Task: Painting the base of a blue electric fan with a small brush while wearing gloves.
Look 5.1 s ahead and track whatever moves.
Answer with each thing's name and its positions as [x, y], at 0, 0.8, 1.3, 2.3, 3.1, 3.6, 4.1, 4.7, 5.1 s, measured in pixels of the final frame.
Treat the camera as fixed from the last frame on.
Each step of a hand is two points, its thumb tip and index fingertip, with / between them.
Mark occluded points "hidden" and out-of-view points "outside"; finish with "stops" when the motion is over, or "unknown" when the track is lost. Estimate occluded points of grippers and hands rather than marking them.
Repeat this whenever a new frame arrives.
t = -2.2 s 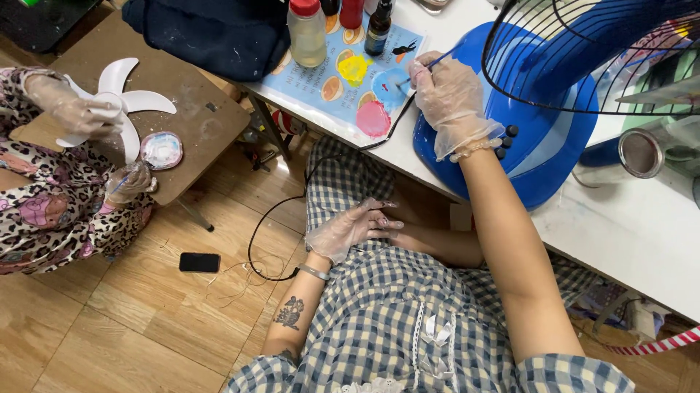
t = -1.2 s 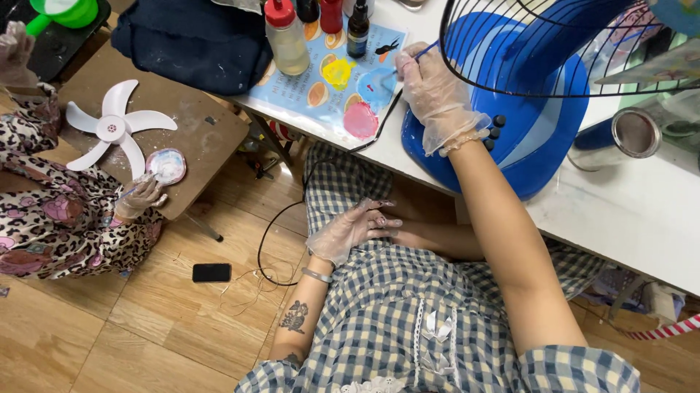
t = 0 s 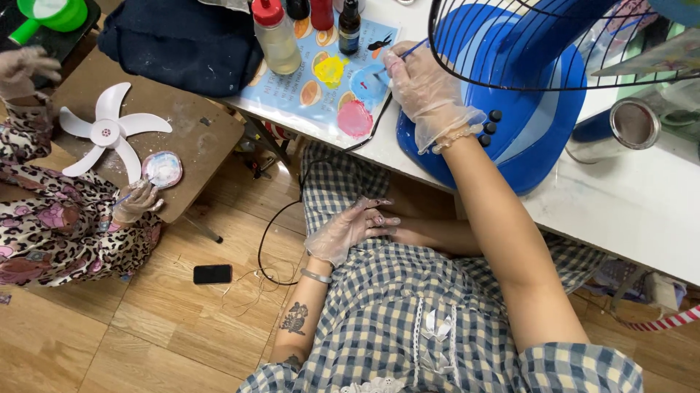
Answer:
small blue-handled paintbrush: [404, 56] [492, 203] [623, 162] [598, 161] [609, 165] [621, 157] [603, 161] [603, 157] [599, 167]
left hand: [362, 206]/[382, 203] [369, 202]/[395, 201] [374, 200]/[397, 200] [372, 199]/[394, 200] [370, 200]/[392, 199] [374, 203]/[378, 209] [373, 199]/[396, 200] stops
right hand: [391, 55]/[387, 62] [474, 195]/[438, 180] [615, 146]/[586, 142] [584, 142]/[565, 140] [592, 146]/[575, 147] [605, 137]/[581, 138] [578, 141]/[577, 147] [582, 139]/[572, 143] [570, 148]/[567, 149]

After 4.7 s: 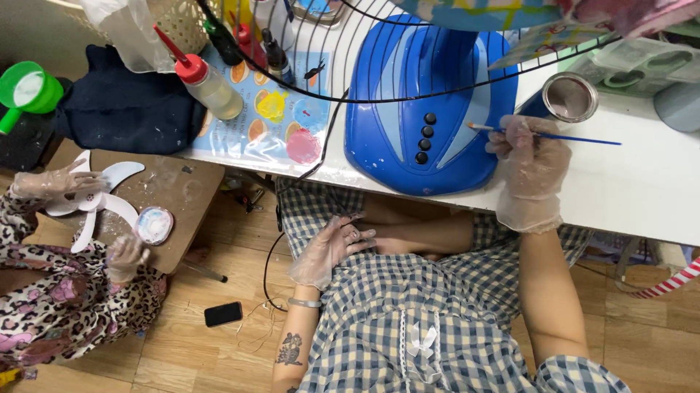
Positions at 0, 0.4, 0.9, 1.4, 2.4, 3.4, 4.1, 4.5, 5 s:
small blue-handled paintbrush: [544, 134] [533, 148] [344, 84] [336, 92] [621, 89] [330, 87] [331, 72] stops
right hand: [519, 121]/[512, 126] [501, 134]/[502, 135] [317, 92]/[322, 95] [327, 100]/[328, 110] [595, 81]/[594, 88] [312, 91]/[315, 95] [319, 72]/[324, 81] [319, 74]/[336, 89] [318, 65]/[325, 83]

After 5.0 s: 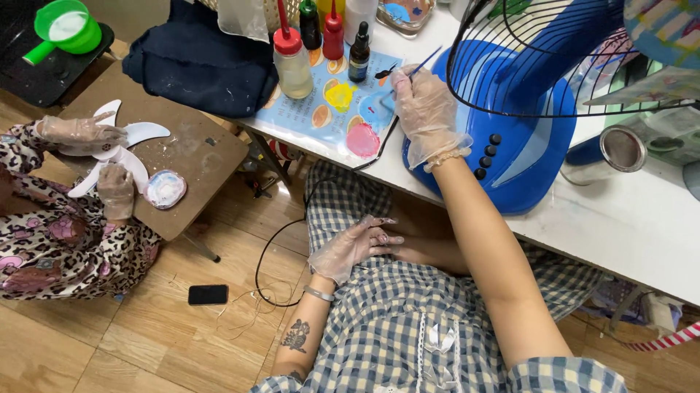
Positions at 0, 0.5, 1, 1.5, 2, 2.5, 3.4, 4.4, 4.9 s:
small blue-handled paintbrush: [410, 75] [408, 77] [407, 124] [619, 178] [601, 170] [601, 171] [595, 164] [601, 166] [606, 170]
left hand: [367, 223]/[383, 223] [366, 222]/[383, 221] [370, 221]/[396, 222] [376, 214]/[399, 217] [377, 209]/[394, 216] stops
right hand: [400, 72]/[398, 89] [396, 75]/[395, 92] [387, 125]/[391, 122] [598, 156]/[568, 160] [586, 151]/[565, 151] [585, 153]/[570, 161] [581, 148]/[570, 156] [581, 146]/[575, 151] [589, 150]/[576, 156]

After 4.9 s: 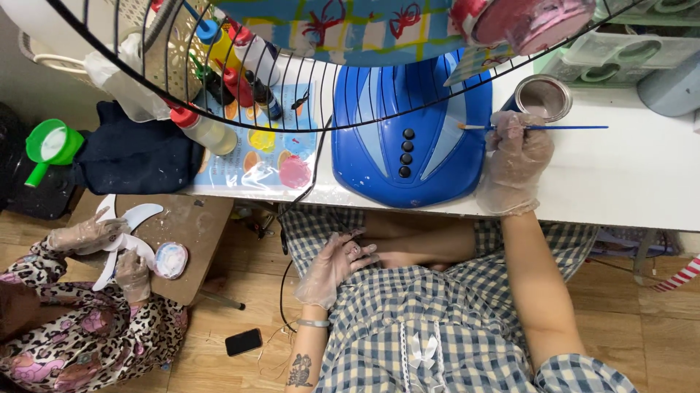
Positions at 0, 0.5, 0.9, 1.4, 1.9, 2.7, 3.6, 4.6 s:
small blue-handled paintbrush: [533, 128] [521, 127] [537, 126] [519, 123] [548, 131] [611, 127] [321, 106] [316, 118]
left hand: [335, 233]/[350, 237] [333, 234]/[349, 237] [333, 233]/[351, 235] [335, 234]/[353, 236] [333, 234]/[351, 234] [334, 239]/[349, 241] [334, 244]/[362, 235] [338, 241]/[366, 236]
right hand: [510, 113]/[498, 123] [499, 111]/[490, 114] [520, 110]/[502, 130] [502, 109]/[491, 116] [533, 108]/[515, 125] [584, 118]/[581, 116] [308, 111]/[313, 118] [304, 125]/[307, 135]

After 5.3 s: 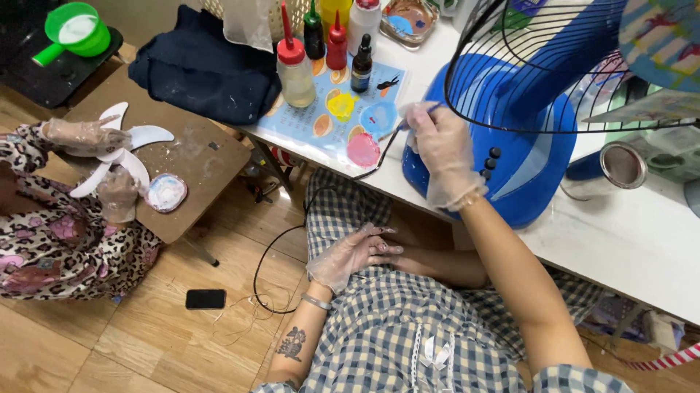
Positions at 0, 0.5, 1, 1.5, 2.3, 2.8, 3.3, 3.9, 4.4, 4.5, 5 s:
small blue-handled paintbrush: [413, 118] [407, 98] [410, 98] [410, 99] [413, 93] [410, 94] [482, 167] [524, 229] [612, 188] [621, 189] [607, 160]
right hand: [412, 108]/[402, 119] [396, 96]/[394, 105] [399, 99]/[396, 112] [402, 97]/[398, 109] [404, 95]/[403, 109] [398, 95]/[397, 108] [471, 173]/[467, 176] [527, 211]/[539, 218] [605, 178]/[602, 182] [617, 175]/[606, 172] [590, 145]/[580, 148]

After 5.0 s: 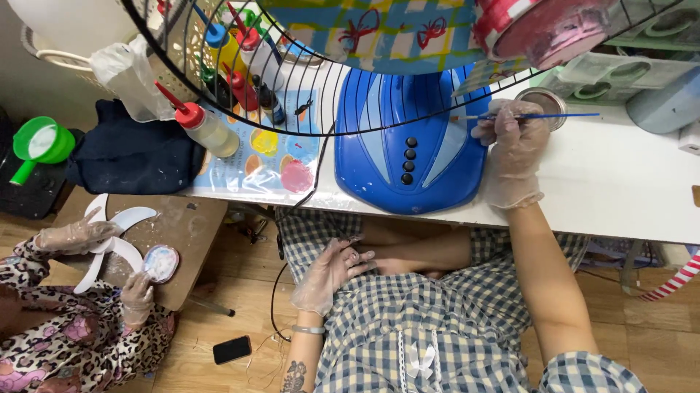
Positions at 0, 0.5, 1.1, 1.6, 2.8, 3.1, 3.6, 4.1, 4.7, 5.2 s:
small blue-handled paintbrush: [525, 117] [527, 116] [539, 120] [530, 115] [536, 105] [530, 100] [497, 153] [321, 117] stops
right hand: [504, 108]/[498, 112] [506, 108]/[500, 115] [519, 112]/[509, 117] [506, 111]/[501, 114] [515, 102]/[505, 112] [507, 98]/[500, 107] [476, 139]/[462, 152] [308, 128]/[308, 125] [309, 117]/[304, 123] [309, 123]/[308, 130]

